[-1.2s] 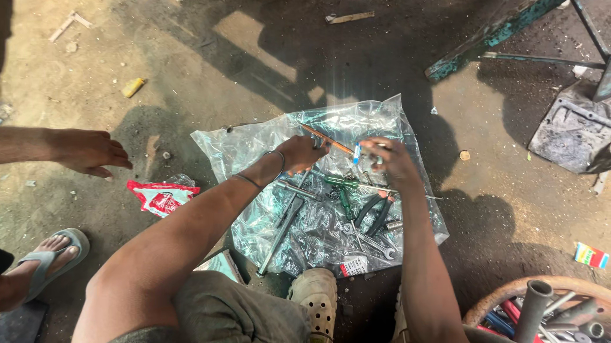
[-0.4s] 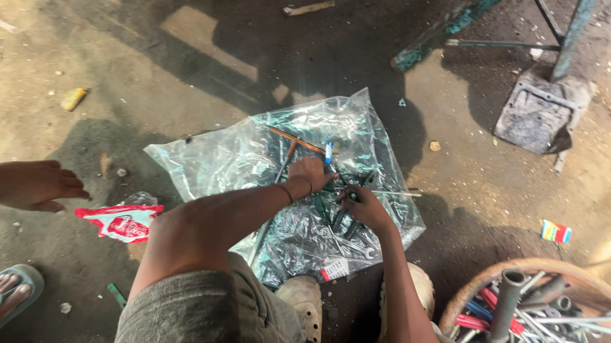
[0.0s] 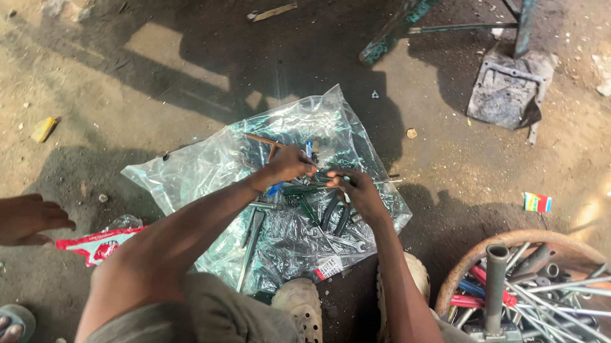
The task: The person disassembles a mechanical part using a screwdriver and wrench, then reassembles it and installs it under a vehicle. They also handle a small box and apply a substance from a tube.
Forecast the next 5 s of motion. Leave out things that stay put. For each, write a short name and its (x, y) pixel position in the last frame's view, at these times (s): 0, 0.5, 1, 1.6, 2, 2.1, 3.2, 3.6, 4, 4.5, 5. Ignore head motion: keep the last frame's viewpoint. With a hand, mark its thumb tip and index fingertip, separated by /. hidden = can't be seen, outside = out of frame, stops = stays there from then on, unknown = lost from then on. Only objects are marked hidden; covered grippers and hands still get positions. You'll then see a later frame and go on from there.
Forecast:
small dark metal mechanical part: (322, 176) (301, 155) (299, 155) (294, 152) (294, 150) (297, 142) (303, 135) (301, 151) (276, 149) (280, 129) (276, 106)
black-handled pliers: (338, 210) (338, 210) (338, 210) (338, 210) (338, 210) (338, 210) (338, 210) (338, 210) (338, 210) (347, 194) (303, 188)
long green-handled screwdriver: (329, 188) (329, 188) (329, 188) (329, 188) (329, 188) (329, 188) (329, 188) (329, 188) (353, 190) (353, 182) (353, 182)
left hand: (316, 169)/(313, 168) (296, 150)/(300, 149) (295, 149)/(295, 149) (292, 150)/(295, 148) (304, 146)/(301, 147) (307, 142)/(297, 147) (319, 124)/(304, 134) (314, 158)/(311, 144) (288, 150)/(292, 151) (298, 130)/(300, 130) (287, 104)/(289, 107)
right hand: (335, 180)/(329, 174) (307, 161)/(306, 156) (301, 161)/(305, 155) (296, 165)/(302, 153) (296, 163)/(300, 148) (299, 159)/(299, 147) (307, 149)/(304, 127) (302, 170)/(299, 142) (296, 194)/(300, 179) (328, 204)/(357, 198) (298, 196)/(294, 177)

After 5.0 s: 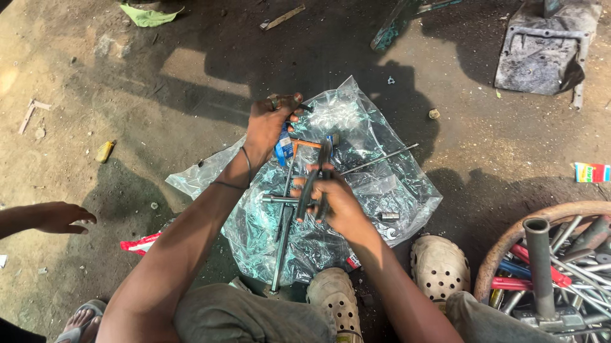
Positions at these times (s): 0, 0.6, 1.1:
black-handled pliers: (319, 176) (317, 155) (316, 151)
right hand: (317, 184)/(312, 168) (314, 176)/(309, 151) (309, 172)/(305, 149)

